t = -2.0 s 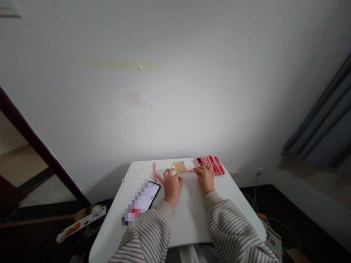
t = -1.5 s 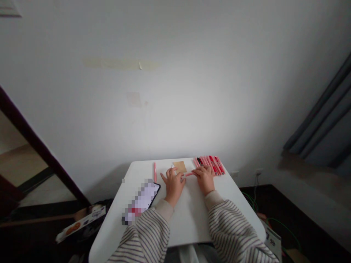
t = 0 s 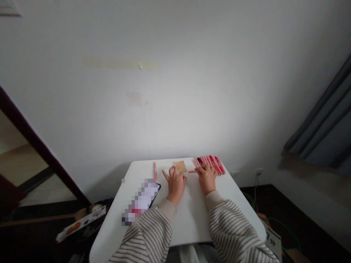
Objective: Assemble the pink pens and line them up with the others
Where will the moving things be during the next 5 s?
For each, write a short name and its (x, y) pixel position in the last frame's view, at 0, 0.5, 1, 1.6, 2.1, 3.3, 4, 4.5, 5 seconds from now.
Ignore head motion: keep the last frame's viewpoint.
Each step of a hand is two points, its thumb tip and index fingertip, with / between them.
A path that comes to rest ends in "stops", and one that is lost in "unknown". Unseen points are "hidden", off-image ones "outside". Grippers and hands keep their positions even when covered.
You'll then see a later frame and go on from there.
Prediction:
white pen refill: (173, 167) (173, 167) (173, 167) (173, 167) (173, 167) (181, 169) (185, 173) (187, 171) (189, 170)
left hand: (184, 178)/(185, 177) (185, 178)/(184, 177) (178, 176)/(178, 174) (172, 174)/(170, 176) (173, 175)/(171, 175) (177, 174)/(176, 173) (178, 174)/(178, 173) (174, 172)/(174, 171) (171, 172)/(170, 174)
right hand: (196, 171)/(196, 169) (196, 171)/(195, 170) (194, 174)/(192, 173) (192, 176)/(188, 175) (192, 176)/(188, 174) (193, 173)/(191, 168) (192, 174)/(190, 173) (195, 173)/(192, 172) (196, 173)/(194, 171)

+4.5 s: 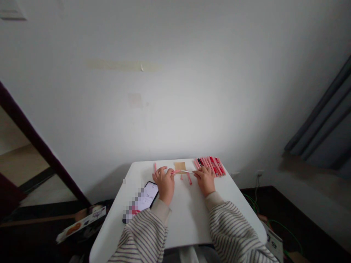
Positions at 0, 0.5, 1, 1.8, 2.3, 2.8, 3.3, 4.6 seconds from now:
left hand: (174, 173)/(174, 172) (171, 173)/(170, 175) (170, 175)/(168, 175) (176, 177)/(174, 172) (177, 176)/(178, 173) (175, 175)/(176, 174) (173, 177)/(174, 177) (181, 178)/(180, 175)

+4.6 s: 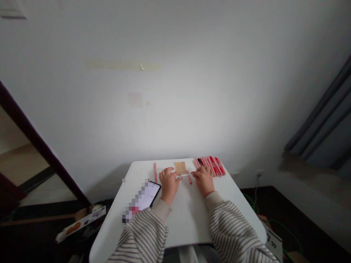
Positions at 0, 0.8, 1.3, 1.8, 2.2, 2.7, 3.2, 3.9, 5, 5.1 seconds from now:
white pen refill: (184, 175) (179, 170) (178, 172) (179, 173) (180, 173) (185, 175) stops
left hand: (180, 178)/(180, 175) (176, 177)/(175, 177) (176, 181)/(176, 179) (178, 181)/(175, 179) (177, 183)/(172, 174) (177, 184)/(171, 175) (177, 184)/(171, 174) (177, 183)/(172, 172) (183, 180)/(183, 175) (182, 180)/(182, 175)

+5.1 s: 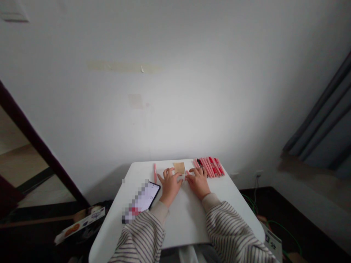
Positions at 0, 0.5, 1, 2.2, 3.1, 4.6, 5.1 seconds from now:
left hand: (182, 181)/(181, 176) (183, 180)/(184, 176) (185, 181)/(186, 177) (185, 181)/(186, 180) (180, 172)/(181, 173) (183, 176)/(182, 177) (183, 176)/(182, 178)
right hand: (188, 178)/(186, 177) (192, 172)/(190, 172) (194, 172)/(192, 171) (194, 172)/(192, 171) (194, 171)/(193, 172) (188, 177)/(186, 176) (186, 178)/(186, 177)

